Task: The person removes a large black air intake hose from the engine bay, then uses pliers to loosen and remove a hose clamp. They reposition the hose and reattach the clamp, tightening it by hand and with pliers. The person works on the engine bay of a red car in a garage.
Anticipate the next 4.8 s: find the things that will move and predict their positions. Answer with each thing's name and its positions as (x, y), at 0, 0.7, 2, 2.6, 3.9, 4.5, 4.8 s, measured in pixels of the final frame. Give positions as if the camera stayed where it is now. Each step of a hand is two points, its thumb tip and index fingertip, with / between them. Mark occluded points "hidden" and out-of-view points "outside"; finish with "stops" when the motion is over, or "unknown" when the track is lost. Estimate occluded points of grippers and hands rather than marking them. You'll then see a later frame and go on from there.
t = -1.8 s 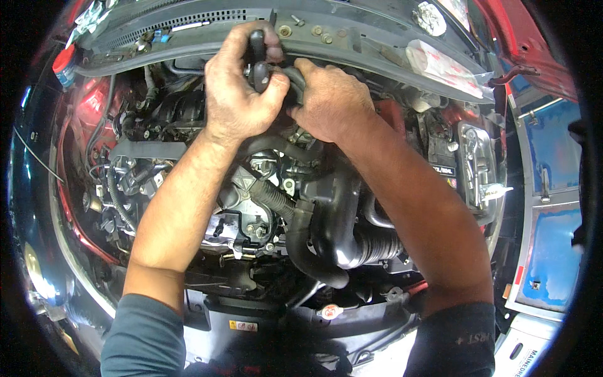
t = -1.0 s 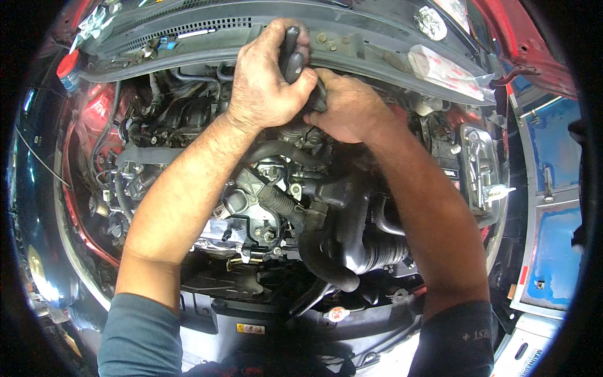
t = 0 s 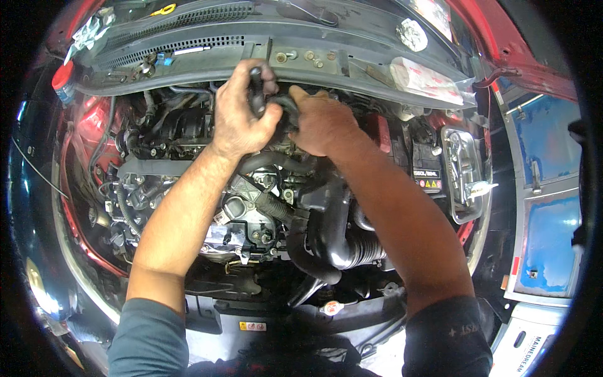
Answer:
long black-handled pliers: (256, 96) (247, 98) (250, 103) (338, 152) outside outside (430, 304)
large black air intake hose: (332, 207) (334, 199) (331, 202) (364, 249) (383, 208) (372, 284) (363, 282)
left hand: (275, 103)/(269, 74) (260, 104)/(249, 71) (273, 103)/(254, 76) (344, 176)/(366, 115) unknown
right hand: (294, 138)/(299, 97) (295, 131)/(300, 90) (297, 131)/(297, 92) (348, 162)/(353, 99) (393, 333)/(429, 278) (359, 259)/(379, 188) (344, 247)/(373, 139)

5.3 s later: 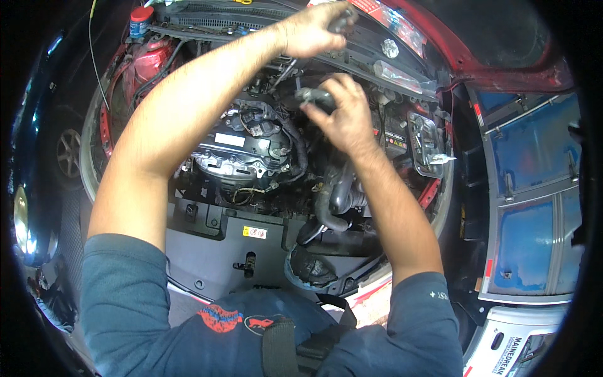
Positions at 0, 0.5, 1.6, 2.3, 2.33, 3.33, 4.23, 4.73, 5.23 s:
long black-handled pliers: (325, 36) (377, 57) (306, 31) (333, 123) (328, 123) (258, 241) (239, 227) (232, 224) (230, 144)
large black air intake hose: (343, 177) (338, 184) (336, 167) (348, 171) (347, 170) (327, 175) (327, 175) (327, 175) (344, 149)
metal ring hose clamp: hidden hidden hidden hidden hidden (267, 223) (243, 192) (233, 177) (233, 90)
left hand: (340, 47)/(355, 26) (368, 73)/(380, 52) (308, 39)/(306, 20) (337, 134)/(351, 113) (332, 129)/(344, 108) (279, 293)/(288, 289) (257, 257)/(245, 248) (240, 235)/(240, 240) (241, 162)/(239, 163)
right hand: (305, 105)/(317, 84) (311, 111)/(319, 88) (307, 98)/(311, 78) (336, 95)/(334, 77) (334, 96)/(333, 77) (253, 239)/(251, 255) (237, 247)/(234, 239) (270, 177)/(289, 154) (313, 103)/(338, 72)

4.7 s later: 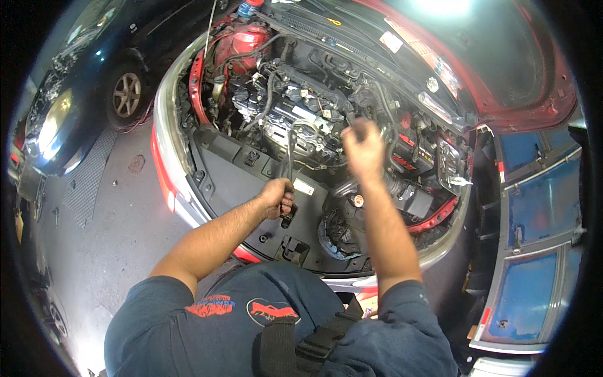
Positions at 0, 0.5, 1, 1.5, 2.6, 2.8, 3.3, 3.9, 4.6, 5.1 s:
long black-handled pliers: (288, 173) (309, 112) (337, 132) (337, 124) (327, 161) (321, 165) (322, 177) (323, 166) (323, 161) (319, 145)
large black air intake hose: (382, 151) (386, 147) (399, 135) (452, 164) (360, 162) (366, 168) (366, 177) (363, 171) (365, 166) (363, 163)
metal ring hose clamp: (304, 136) (323, 76) (355, 87) (362, 73) (368, 109) (360, 114) (361, 123) (371, 117) (371, 114) (373, 110)
left hand: (291, 186)/(290, 189) (313, 127)/(311, 127) (335, 145)/(337, 148) (336, 147)/(340, 145) (326, 188)/(323, 200) (319, 193)/(318, 201) (320, 208)/(322, 210) (314, 193)/(317, 198) (316, 186)/(321, 190) (310, 171)/(303, 181)
right hand: (341, 132)/(356, 124) (374, 103)/(394, 90) (392, 162)/(415, 125) (423, 191)/(466, 163) (338, 202)/(378, 156) (342, 208)/(380, 163) (341, 219)/(377, 175) (344, 215)/(377, 168) (348, 210)/(382, 160) (347, 208)/(380, 155)

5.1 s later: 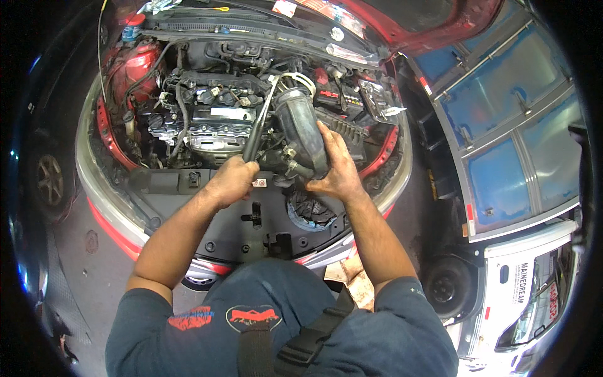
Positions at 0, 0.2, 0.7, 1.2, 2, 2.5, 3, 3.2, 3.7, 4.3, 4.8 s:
long black-handled pliers: (255, 138) (261, 144) (278, 162) (288, 164) (291, 163) (301, 163) (305, 162) (310, 165) (293, 161) (306, 194) (302, 184)
large black air intake hose: (302, 135) (303, 137) (301, 139) (298, 133) (295, 126) (296, 126) (296, 122) (300, 121) (295, 117) (298, 122) (298, 122)
metal ring hose clamp: (295, 82) (296, 89) (285, 96) (288, 94) (280, 91) (287, 91) (281, 90) (282, 92) (276, 83) (284, 84) (284, 84)
left hand: (259, 167)/(256, 178) (265, 175)/(264, 178) (289, 190)/(290, 202) (304, 190)/(308, 203) (308, 188)/(313, 199) (316, 180)/(312, 169) (323, 180)/(329, 183) (331, 185)/(333, 195) (311, 176)/(316, 178) (303, 186)/(307, 194) (304, 177)/(306, 181)
right hand: (309, 183)/(320, 122) (305, 183)/(320, 124) (297, 173)/(318, 124) (293, 169)/(315, 120) (294, 163)/(310, 114) (298, 161)/(310, 111) (302, 159)/(309, 108) (307, 156)/(315, 107) (304, 161)/(328, 109) (293, 208)/(308, 195) (295, 199)/(302, 195)

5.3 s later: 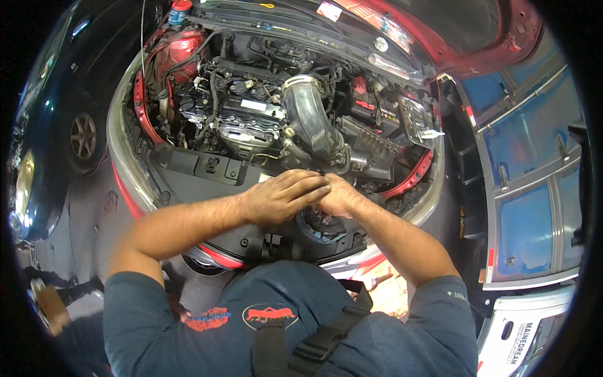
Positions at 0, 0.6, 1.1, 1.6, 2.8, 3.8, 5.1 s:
long black-handled pliers: (321, 176) (333, 194) (338, 186) (318, 169) (333, 58) (340, 82) (330, 46)
large black air intake hose: (313, 123) (313, 123) (331, 120) (321, 129) (348, 120) (339, 116) (341, 90)
metal ring hose clamp: (301, 82) (301, 82) (316, 83) (307, 89) hidden hidden hidden
left hand: (305, 203)/(328, 179) (321, 198)/(365, 179) (316, 197)/(316, 195) (319, 203)/(319, 201) (351, 61)/(350, 67) (348, 90)/(348, 93) (347, 37)/(344, 46)
right hand: (303, 201)/(301, 196) (313, 209)/(318, 201) (353, 182)/(363, 161) (318, 176)/(333, 156) (338, 137)/(379, 94) (336, 138)/(362, 105) (336, 98)/(357, 64)

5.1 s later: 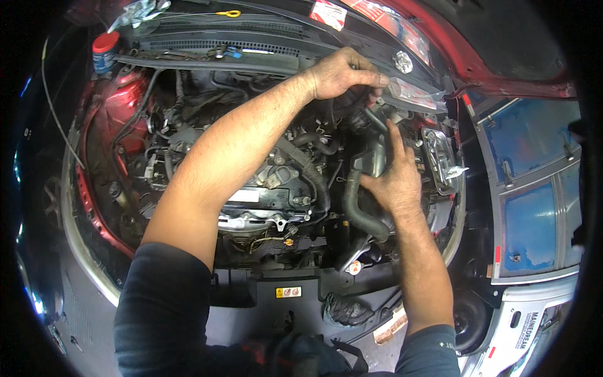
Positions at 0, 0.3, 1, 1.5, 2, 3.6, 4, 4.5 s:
long black-handled pliers: (354, 97) (340, 106) (334, 107) (337, 109) stops
large black air intake hose: (371, 170) (358, 172) (353, 176) (354, 180) (356, 181) (346, 186) (351, 178) (349, 186)
left hand: (387, 83)/(377, 96) (366, 94)/(360, 104) (359, 92)/(353, 101) (364, 98)/(357, 105) (367, 101)/(360, 103) (360, 97)/(350, 105) stops
right hand: (363, 179)/(392, 122) (350, 178)/(375, 127) (348, 142)/(354, 108) (333, 134)/(344, 117) (337, 136)/(346, 120) (332, 139)/(337, 121) (338, 137)/(341, 121) (329, 136)/(327, 113)

